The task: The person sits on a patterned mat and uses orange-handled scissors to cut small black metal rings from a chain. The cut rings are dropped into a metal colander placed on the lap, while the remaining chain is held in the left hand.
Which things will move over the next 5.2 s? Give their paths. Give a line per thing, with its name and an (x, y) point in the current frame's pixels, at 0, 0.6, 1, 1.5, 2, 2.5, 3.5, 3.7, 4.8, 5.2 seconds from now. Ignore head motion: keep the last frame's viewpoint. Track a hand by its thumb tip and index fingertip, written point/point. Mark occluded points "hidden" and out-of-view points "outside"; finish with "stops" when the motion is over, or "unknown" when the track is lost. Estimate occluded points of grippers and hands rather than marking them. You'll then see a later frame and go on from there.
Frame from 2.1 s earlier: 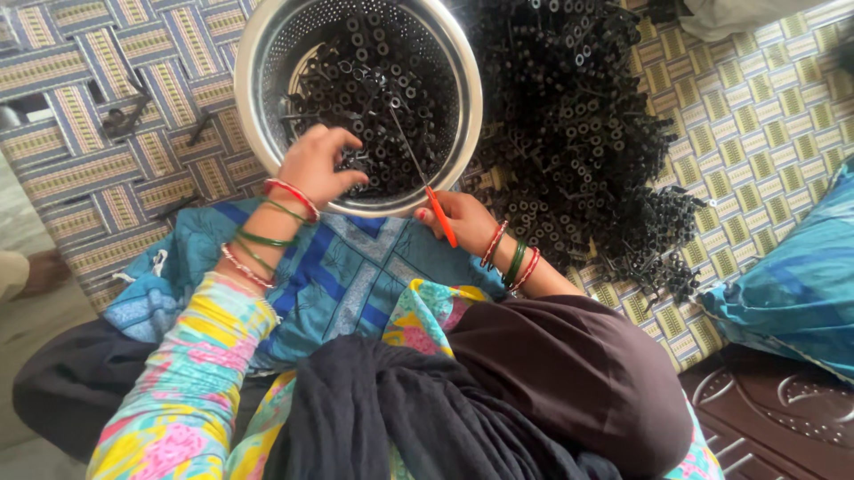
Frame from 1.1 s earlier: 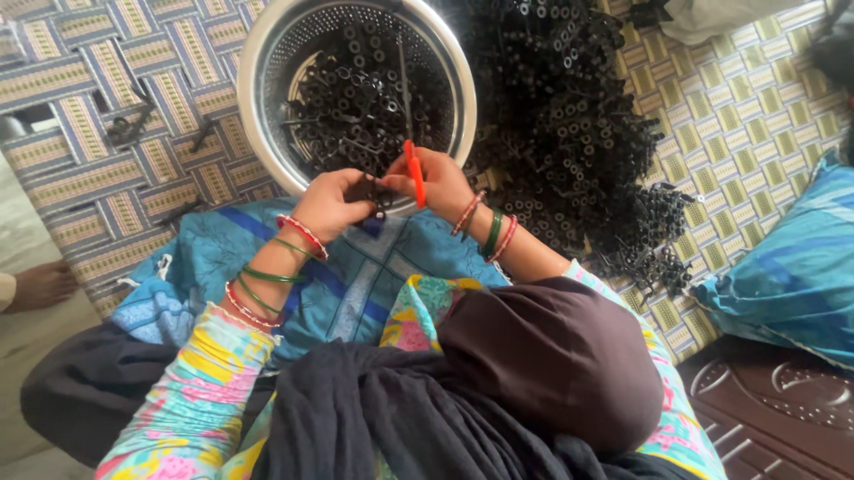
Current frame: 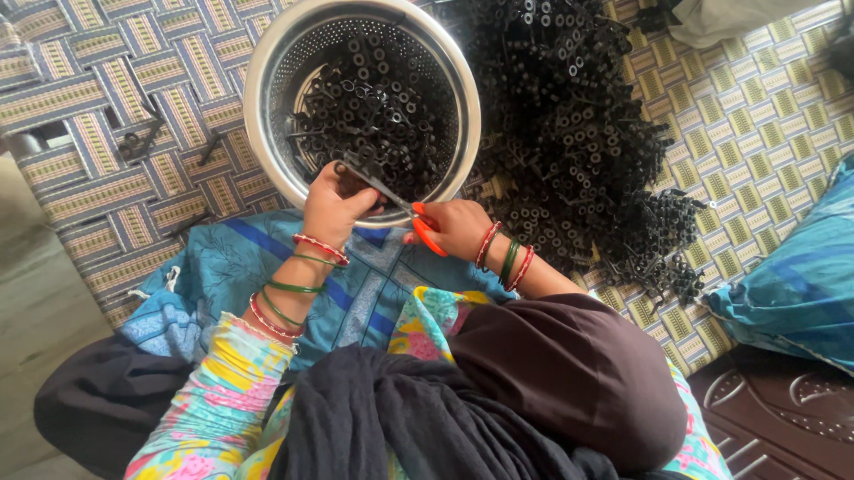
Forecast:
orange-handled scissors: (407, 208) (408, 205) (413, 203) (406, 214) (405, 211) (405, 208) (416, 193) (413, 192) (403, 206) (404, 203)
black ring chain piece: (358, 184) (368, 194) (361, 185) (362, 185) (372, 197) (376, 210) (132, 179) stops
black ring chain piece: hidden hidden hidden hidden hidden hidden (357, 145) (338, 142) (358, 183) (365, 191)
left hand: (375, 192)/(370, 175) (382, 210)/(384, 196) (369, 200)/(371, 182) (369, 195)/(361, 186) (374, 203)/(370, 190) (379, 215)/(377, 190) (370, 154)/(369, 145) (343, 146)/(346, 135) (377, 200)/(373, 176) (380, 212)/(381, 196)
right hand: (408, 230)/(428, 230) (401, 236)/(423, 223) (406, 225)/(422, 237) (408, 249)/(414, 231) (410, 242)/(400, 226) (410, 236)/(402, 227) (412, 216)/(422, 235) (409, 218)/(415, 231) (397, 240)/(430, 233) (399, 238)/(425, 229)

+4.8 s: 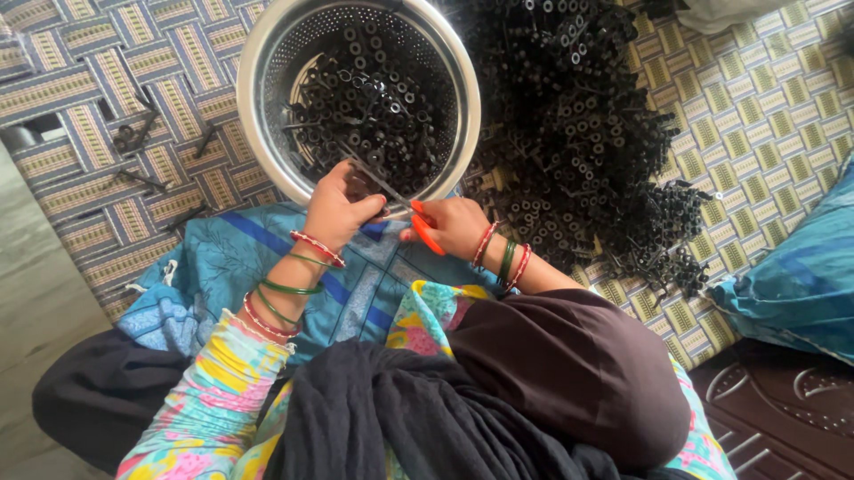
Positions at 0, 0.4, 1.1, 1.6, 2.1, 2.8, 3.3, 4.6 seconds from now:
orange-handled scissors: (406, 204) (407, 202) (408, 206) (404, 212) (422, 186) (409, 189) (416, 193) (413, 205)
black ring chain piece: (360, 183) (369, 191) (364, 178) (361, 192) (157, 71) stops
black ring chain piece: hidden hidden hidden hidden hidden (323, 143) (336, 150) (379, 196)
left hand: (380, 199)/(376, 175) (384, 210)/(384, 194) (362, 182)/(358, 173) (358, 194)/(352, 184) (371, 94)/(351, 73) (324, 134)/(326, 134) (351, 149)/(347, 141) (396, 212)/(392, 196)
right hand: (400, 238)/(432, 230) (402, 236)/(428, 227) (411, 242)/(423, 226) (404, 246)/(415, 228) (416, 212)/(418, 221) (400, 215)/(418, 224) (408, 224)/(433, 222) (408, 240)/(429, 225)

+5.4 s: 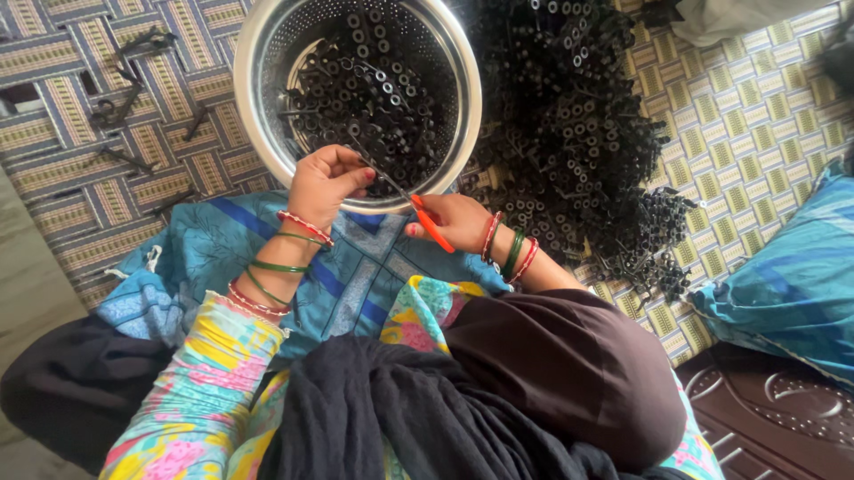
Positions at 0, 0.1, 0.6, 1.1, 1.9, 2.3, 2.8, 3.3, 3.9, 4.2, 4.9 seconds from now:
black ring chain piece: (366, 165) (372, 174) (383, 188) (173, 87) (146, 34) stops
black ring chain piece: hidden hidden hidden hidden (311, 118) (349, 139) (357, 174) (355, 170) (374, 186) (373, 188) (371, 177)
left hand: (369, 170)/(364, 162) (373, 174)/(366, 166) (384, 187)/(381, 173) (209, 104)/(235, 113) (328, 130)/(318, 115) (353, 153)/(345, 142) (372, 178)/(365, 164) (376, 184)/(369, 164) (390, 203)/(387, 186) (383, 201)/(388, 187) (374, 178)/(367, 170)

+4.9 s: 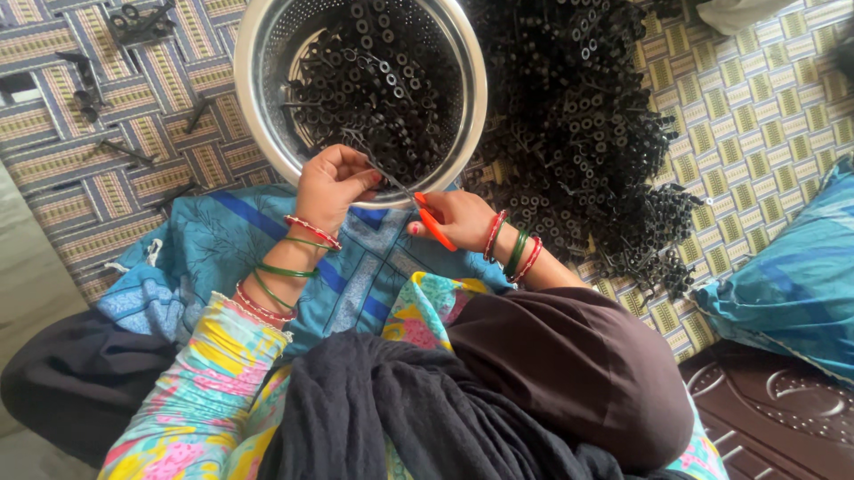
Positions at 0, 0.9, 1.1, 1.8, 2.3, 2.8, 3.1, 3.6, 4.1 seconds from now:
orange-handled scissors: (410, 195) (413, 192) (414, 194) (423, 180) (417, 182) stops
black ring chain piece: (372, 171) (385, 192) (379, 200) hidden hidden hidden hidden hidden hidden
black ring chain piece: hidden hidden hidden (305, 76) (348, 116) (362, 150) (373, 167) (375, 178) (361, 139)
left hand: (375, 171)/(367, 163) (388, 198)/(385, 173) (382, 200)/(381, 170) (313, 91)/(315, 96) (357, 131)/(356, 119) (382, 168)/(377, 152) (390, 183)/(388, 161) (391, 195)/(393, 179) (363, 159)/(364, 149)
right hand: (409, 231)/(426, 217) (414, 221)/(404, 210) (409, 224)/(426, 231) (417, 208)/(428, 223) (408, 216)/(434, 211) stops

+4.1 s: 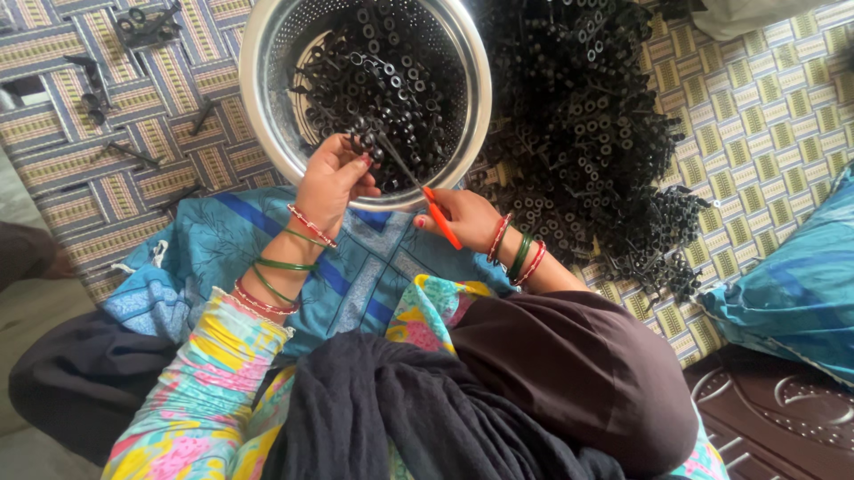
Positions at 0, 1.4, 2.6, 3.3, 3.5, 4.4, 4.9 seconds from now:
black ring chain piece: (364, 140) hidden (87, 8) stops
black ring chain piece: hidden hidden (359, 165) (369, 176) (376, 184) (373, 165) (340, 169)
left hand: (367, 160)/(367, 150) (198, 88)/(219, 88) (386, 172)/(381, 154) (389, 193)/(386, 174) (392, 201)/(395, 182) (376, 170)/(367, 164) (329, 160)/(323, 153)

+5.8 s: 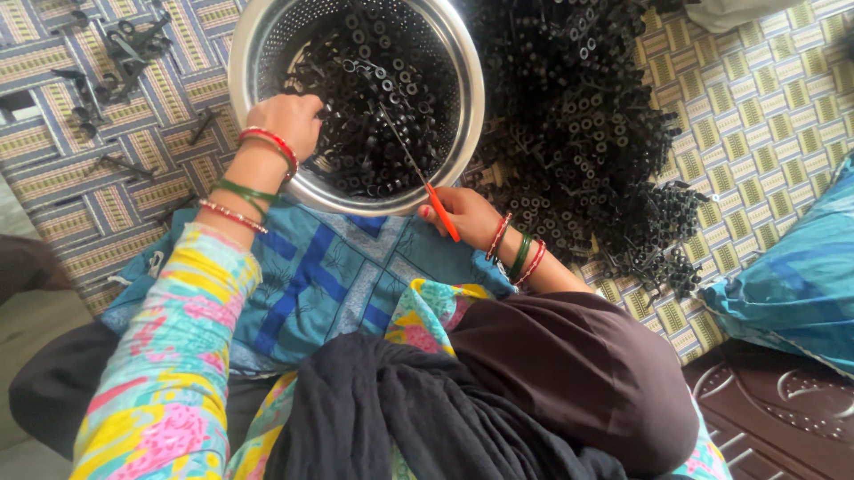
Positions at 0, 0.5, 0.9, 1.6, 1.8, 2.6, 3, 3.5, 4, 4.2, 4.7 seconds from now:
orange-handled scissors: (426, 183) (416, 191) (410, 190) (409, 194) (412, 191) (413, 194) (407, 201) (408, 197) (408, 198) (414, 194) (424, 184)
black ring chain piece: (324, 109) (346, 133) (357, 162) (363, 171) (375, 180) (365, 161) (369, 176) (379, 190) (375, 206) (349, 229) (370, 224)
left hand: (322, 114)/(319, 107) (352, 148)/(347, 135) (377, 169)/(370, 148) (383, 185)/(380, 165) (390, 198)/(388, 180) (365, 164)/(359, 155) (373, 175)/(364, 169) (382, 189)/(375, 176) (363, 199)/(362, 175) (301, 167)/(300, 155) (367, 227)/(364, 222)
right hand: (418, 210)/(424, 217) (409, 225)/(436, 215) (404, 225)/(430, 214) (405, 228)/(432, 221) (404, 225)/(426, 212) (412, 231)/(425, 217) (407, 237)/(425, 225) (408, 232)/(428, 228) (407, 232)/(422, 228) (409, 224)/(421, 228) (418, 205)/(432, 220)

